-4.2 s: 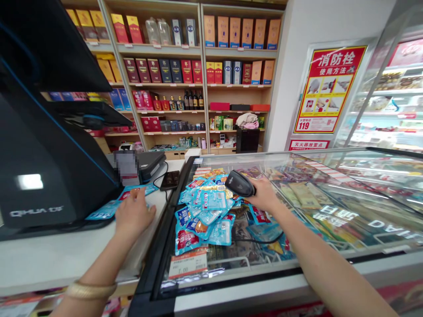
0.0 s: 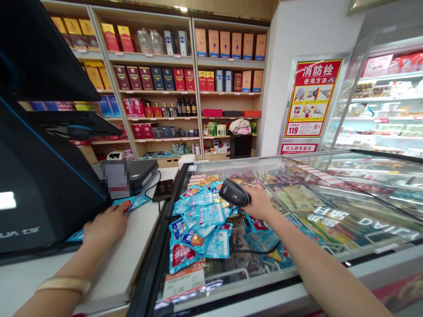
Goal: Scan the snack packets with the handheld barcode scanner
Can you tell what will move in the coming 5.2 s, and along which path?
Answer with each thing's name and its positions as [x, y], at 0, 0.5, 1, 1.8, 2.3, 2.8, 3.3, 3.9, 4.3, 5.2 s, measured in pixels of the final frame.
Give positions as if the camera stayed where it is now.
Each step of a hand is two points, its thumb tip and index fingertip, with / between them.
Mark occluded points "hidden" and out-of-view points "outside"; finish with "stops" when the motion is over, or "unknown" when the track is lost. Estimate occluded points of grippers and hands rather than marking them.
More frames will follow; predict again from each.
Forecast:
blue and red snack packet: [123, 205] [138, 202] [199, 191] [193, 194] [196, 194] [194, 197] [194, 197] hidden hidden hidden
light blue snack packet: [77, 236] [77, 236] [77, 236] [77, 236] [77, 236] [109, 220] [134, 208] [190, 192] [194, 191] [201, 194]
left hand: [124, 216]/[126, 207] [133, 200]/[135, 207] [193, 186]/[193, 187] [186, 189]/[188, 190] [190, 196]/[187, 185] unknown

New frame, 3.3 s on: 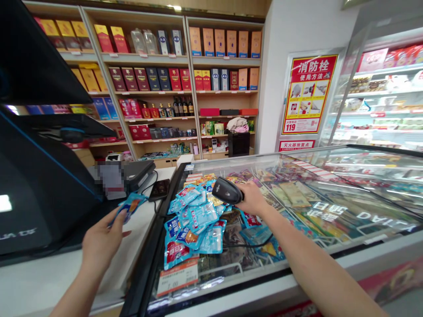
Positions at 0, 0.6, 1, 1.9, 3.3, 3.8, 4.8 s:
light blue snack packet: [129, 208] [183, 191] [186, 189] [194, 193] [200, 199] stops
light blue snack packet: [134, 202] [134, 202] [134, 202] [134, 202] [123, 227] [177, 179] [189, 185]
left hand: [127, 210]/[126, 208] [184, 193]/[176, 180] [188, 195]/[175, 173] [196, 196]/[182, 175] [135, 208]/[120, 210] [167, 182]/[167, 181] [181, 188]/[182, 186]

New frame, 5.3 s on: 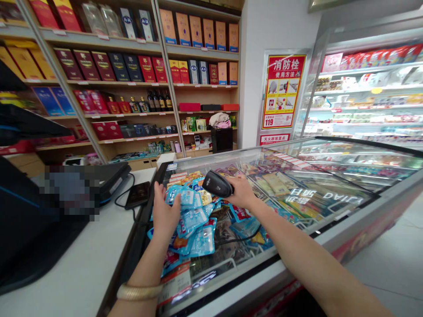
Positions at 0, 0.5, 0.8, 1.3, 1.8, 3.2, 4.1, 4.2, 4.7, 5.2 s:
black handheld barcode scanner: [217, 184] [225, 182] [224, 182] [238, 187] [232, 191] [216, 184] [211, 190] stops
light blue snack packet: [174, 195] [163, 196] [164, 199] [162, 199] [165, 201] [162, 191] [169, 193] [169, 193] [98, 219] [72, 247]
left hand: [178, 193]/[161, 181] [172, 194]/[161, 183] [173, 196]/[168, 189] [169, 198]/[165, 194] [179, 197]/[172, 195] [166, 193]/[162, 189] [170, 193]/[165, 192] [171, 194]/[165, 192] [112, 210]/[103, 216] [153, 196]/[149, 194]
right hand: [223, 195]/[222, 190] [231, 192]/[229, 186] [230, 192]/[228, 186] [241, 196]/[241, 190] [235, 201]/[235, 194] [220, 195]/[218, 185] [217, 199]/[215, 194] stops

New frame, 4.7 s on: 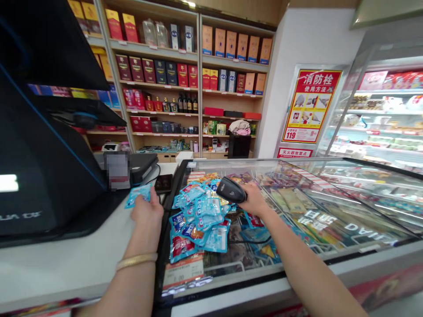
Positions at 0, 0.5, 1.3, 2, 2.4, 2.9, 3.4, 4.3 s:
blue and red snack packet: hidden hidden [192, 187] [195, 188] [195, 187] [146, 189] [136, 203] [139, 200]
light blue snack packet: [139, 195] [129, 212] stops
left hand: [145, 192]/[138, 195] [179, 186]/[174, 184] [189, 185]/[181, 182] [193, 186]/[185, 182] [193, 186]/[184, 182] [143, 189]/[134, 195] [136, 190]/[131, 195] [207, 214]/[201, 198]

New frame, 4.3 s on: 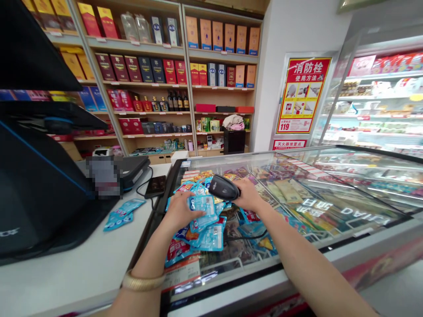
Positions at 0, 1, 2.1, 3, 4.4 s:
light blue snack packet: hidden hidden hidden [194, 196] [183, 187]
light blue snack packet: [202, 206] [188, 189] hidden [119, 211] [119, 211]
left hand: [202, 213]/[196, 198] [190, 187]/[183, 185] unknown

